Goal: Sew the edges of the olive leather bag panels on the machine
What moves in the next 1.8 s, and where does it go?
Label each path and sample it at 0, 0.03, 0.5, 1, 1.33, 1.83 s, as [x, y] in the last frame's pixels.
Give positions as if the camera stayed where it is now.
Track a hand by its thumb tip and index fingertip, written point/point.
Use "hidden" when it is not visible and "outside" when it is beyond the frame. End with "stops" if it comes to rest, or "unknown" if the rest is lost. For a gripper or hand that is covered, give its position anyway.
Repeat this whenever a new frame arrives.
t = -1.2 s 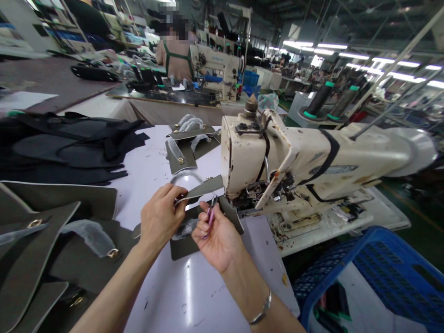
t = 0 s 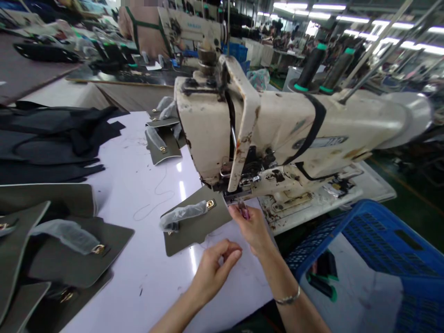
left hand: [237, 248]/[240, 249] [240, 248]/[243, 248] [217, 222]/[220, 234] [218, 218]/[220, 230] [220, 219]/[221, 223] [219, 219]/[223, 230]
right hand: [231, 206]/[231, 217] [231, 206]/[232, 219] [228, 208]/[225, 215] [227, 215]/[226, 210] [227, 221]/[227, 213] [223, 220]/[225, 225]

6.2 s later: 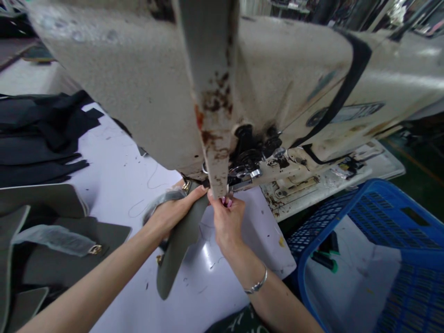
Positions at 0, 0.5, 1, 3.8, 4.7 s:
pink thread snips: [227, 200] [238, 194] [238, 198] [243, 190] [238, 191]
olive leather panel with wrapped handle: [180, 231] [220, 234] [224, 230] [213, 222] [206, 214]
right hand: [211, 191]/[212, 208] [215, 195]/[216, 203] [214, 206]/[216, 210] [221, 188]/[236, 200] [220, 187]/[227, 202]

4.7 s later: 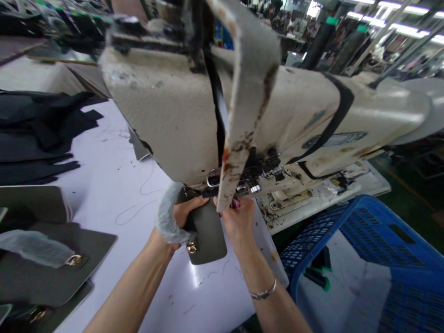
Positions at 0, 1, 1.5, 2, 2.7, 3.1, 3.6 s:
pink thread snips: [235, 203] [230, 202] [229, 202] [223, 208] [234, 209] [232, 205] [231, 205]
olive leather panel with wrapped handle: [201, 225] [181, 217] [181, 217] [181, 218] [198, 219] stops
right hand: [217, 198]/[223, 213] [212, 198]/[212, 212] [213, 198]/[211, 211] [207, 203]/[205, 223] [211, 210]/[212, 216] [210, 204]/[215, 211] [210, 204]/[217, 211]

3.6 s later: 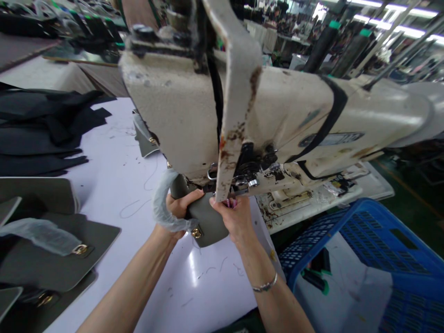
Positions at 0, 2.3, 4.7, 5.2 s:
pink thread snips: [230, 202] [244, 194] [224, 213] [224, 211]
olive leather panel with wrapped handle: [199, 213] [191, 200] [185, 190] [184, 191]
left hand: [206, 190]/[199, 184] [214, 192]/[205, 190] [195, 167]/[197, 162] unknown
right hand: [210, 200]/[216, 207] [224, 201]/[223, 200] [208, 203]/[210, 223] [207, 196]/[206, 213]

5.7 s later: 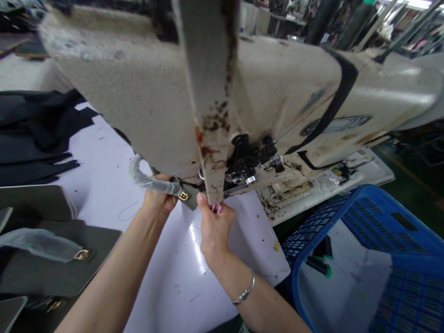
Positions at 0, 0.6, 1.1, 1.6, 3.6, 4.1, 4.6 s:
pink thread snips: [217, 208] [225, 202] [231, 200] [235, 195] [226, 201] [217, 204] [224, 202]
olive leather panel with wrapped handle: [173, 185] [159, 194] [161, 229] [164, 235] [154, 212] [150, 221] [184, 253]
right hand: [202, 194]/[204, 213] [207, 197]/[212, 213] [214, 199]/[221, 215] [214, 200]/[215, 211] [210, 189]/[200, 205] [205, 189]/[197, 205] [208, 194]/[206, 209]

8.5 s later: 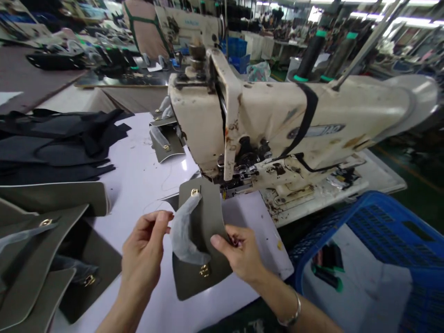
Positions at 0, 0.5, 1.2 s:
pink thread snips: [236, 241] [248, 217] [242, 207]
olive leather panel with wrapped handle: [200, 236] [193, 210] [190, 193]
left hand: [169, 213]/[170, 214] [195, 206]/[189, 197] [202, 196]/[194, 190]
right hand: [211, 238]/[215, 250] [228, 214]/[245, 231] [221, 208]/[225, 223]

